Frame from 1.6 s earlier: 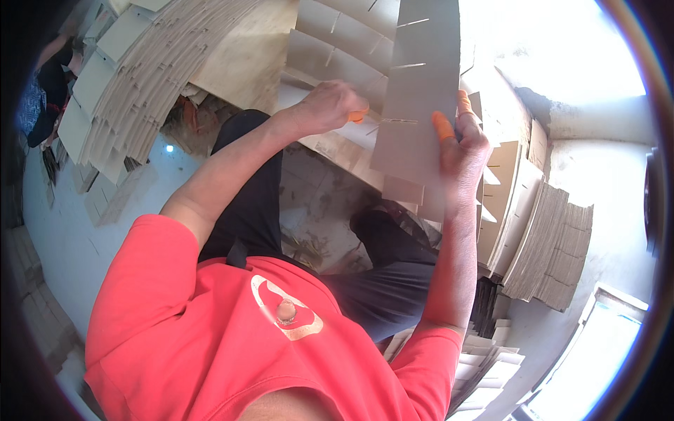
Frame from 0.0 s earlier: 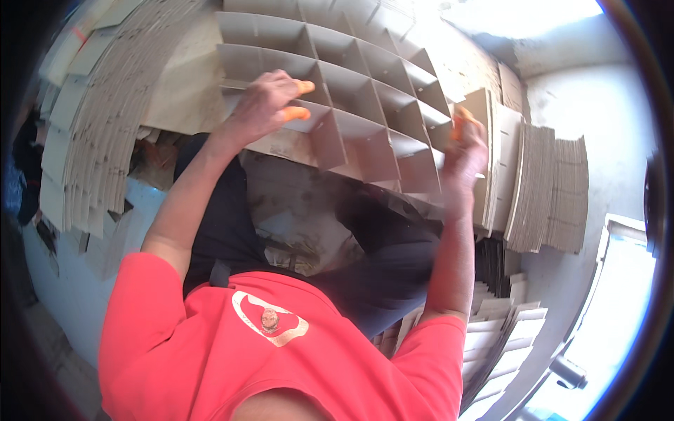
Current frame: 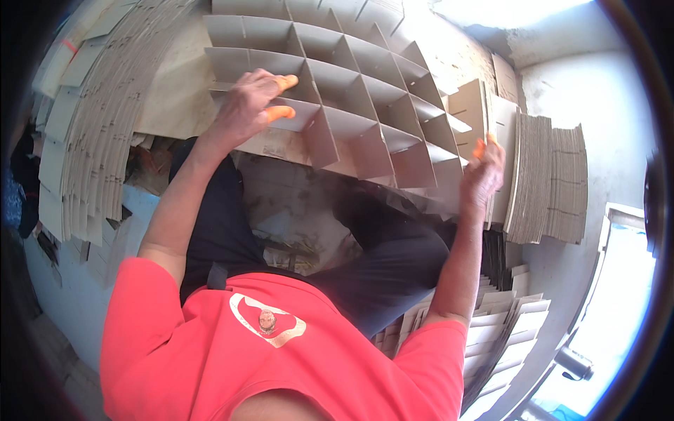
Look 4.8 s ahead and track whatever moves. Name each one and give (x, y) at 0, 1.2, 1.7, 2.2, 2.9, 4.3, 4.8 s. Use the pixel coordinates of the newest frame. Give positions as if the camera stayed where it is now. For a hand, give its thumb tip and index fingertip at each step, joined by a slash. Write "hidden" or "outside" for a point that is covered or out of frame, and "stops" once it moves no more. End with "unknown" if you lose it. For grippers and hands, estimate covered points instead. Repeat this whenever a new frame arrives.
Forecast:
cardboard divider grid: (342, 97) (341, 100) (340, 103) (324, 83) (265, 72) (324, 83) (335, 99)
short slotted cardboard strip: (484, 132) (522, 122) (526, 145) (422, 58) (269, 36) (258, 89) hidden
short slotted cardboard strip: hidden hidden (503, 120) (493, 118) (470, 115) stops
left hand: (290, 112)/(295, 83) (254, 106)/(250, 79) (256, 105)/(251, 79) (244, 102)/(245, 86) (248, 96)/(244, 95) (257, 101)/(262, 61) (296, 78)/(321, 36)
right hand: (468, 141)/(474, 136) (527, 174)/(531, 177) (532, 193)/(532, 198) (452, 118)/(466, 109) (312, 73)/(321, 34) (285, 74)/(296, 62) (376, 79)/(391, 66)

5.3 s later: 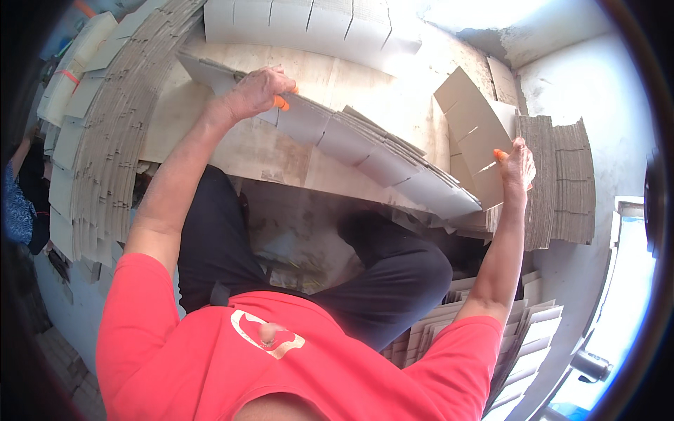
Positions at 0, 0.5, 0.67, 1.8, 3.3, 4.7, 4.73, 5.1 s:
cardboard divider grid: (337, 132) (229, 68) outside hidden hidden hidden hidden hidden
short slotted cardboard strip: (476, 135) (477, 151) (470, 136) (459, 87) (438, 50) (423, 52) (422, 55) (425, 47)
long slotted cardboard strip: hidden hidden hidden hidden (297, 73) (315, 96) (315, 97) (327, 91)
left hand: (283, 103)/(290, 90) (168, 97)/(169, 79) (96, 85)/(92, 63) (274, 59)/(273, 37) (370, 75)/(373, 75) (390, 116)/(390, 110) (392, 120)/(390, 112) (375, 55)/(370, 32)
right hand: (499, 153)/(510, 150) (500, 164)/(509, 165) (486, 163)/(499, 165) (473, 135)/(482, 114) (445, 94)/(461, 76) (429, 102)/(436, 89) stops

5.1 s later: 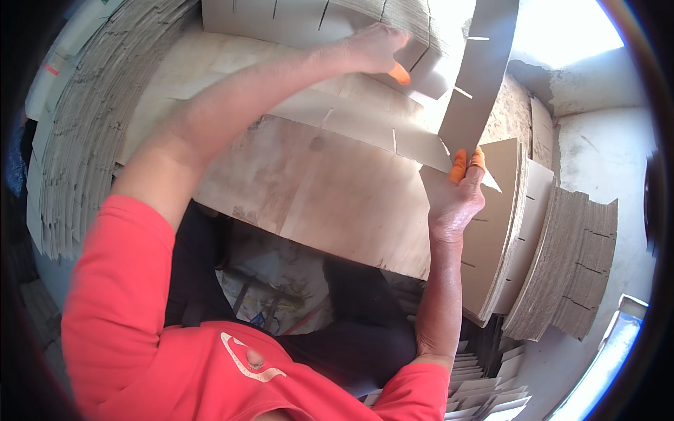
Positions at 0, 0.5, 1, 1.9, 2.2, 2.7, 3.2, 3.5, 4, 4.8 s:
short slotted cardboard strip: (476, 89) (479, 75) (477, 83) (456, 112) (472, 108) (460, 103) (458, 98) (459, 102) (460, 103) (461, 122)
long slotted cardboard strip: (332, 118) (314, 147) (312, 152) (315, 161) (321, 163) (311, 168) (306, 171) (308, 173) (309, 175) (308, 200)
long slotted cardboard strip: hidden (329, 25) (321, 35) (334, 70) (343, 94) (338, 102) (332, 106) (335, 107) (337, 108) (338, 132)
long slotted cardboard strip: hidden hidden hidden hidden hidden (328, 20) (321, 19) (321, 17) (326, 16) (317, 35)
left hand: (405, 78)/(404, 47) (389, 39)/(398, 29) (396, 53)/(400, 50) (427, 104)/(425, 96) (425, 65)/(414, 34) (389, 33)/(399, 25) (393, 36)/(401, 32) (399, 35)/(411, 31) (400, 33)/(409, 29) (406, 55)/(407, 52)
right hand: (460, 159)/(475, 146) (461, 159)/(477, 145) (461, 162)/(492, 142) (447, 174)/(473, 142) (457, 176)/(485, 150) (449, 174)/(477, 150) (454, 184)/(468, 157) (450, 183)/(466, 161) (449, 186)/(456, 170) (457, 212)/(478, 181)

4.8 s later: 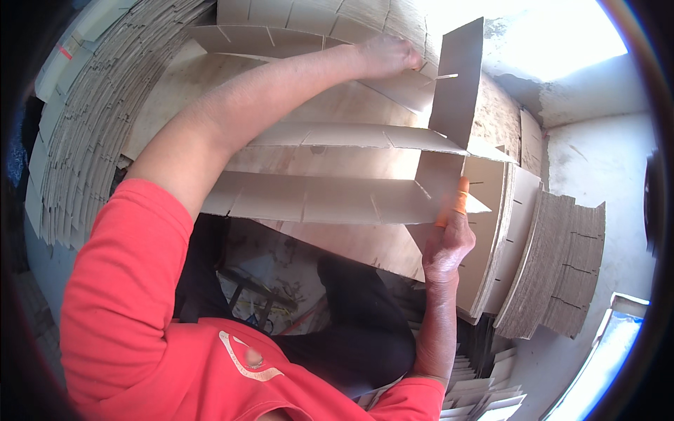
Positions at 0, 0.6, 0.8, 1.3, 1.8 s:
short slotted cardboard strip: (450, 128) (438, 151) (442, 158) (428, 172) (424, 183)
long slotted cardboard strip: (307, 198) (307, 206) stops
long slotted cardboard strip: (337, 136) (336, 143) (336, 144) (329, 151) (327, 150)
long slotted cardboard strip: (321, 46) (325, 52) (313, 62) (307, 90) (315, 108)
left hand: (401, 68)/(402, 66) (409, 75)/(409, 72) (408, 82)/(409, 77) (394, 105)/(400, 101) (383, 118)/(386, 102)
right hand: (445, 211)/(465, 181) (436, 219)/(459, 185) (444, 226)/(464, 190) (441, 221)/(443, 207) (447, 229)/(446, 208)

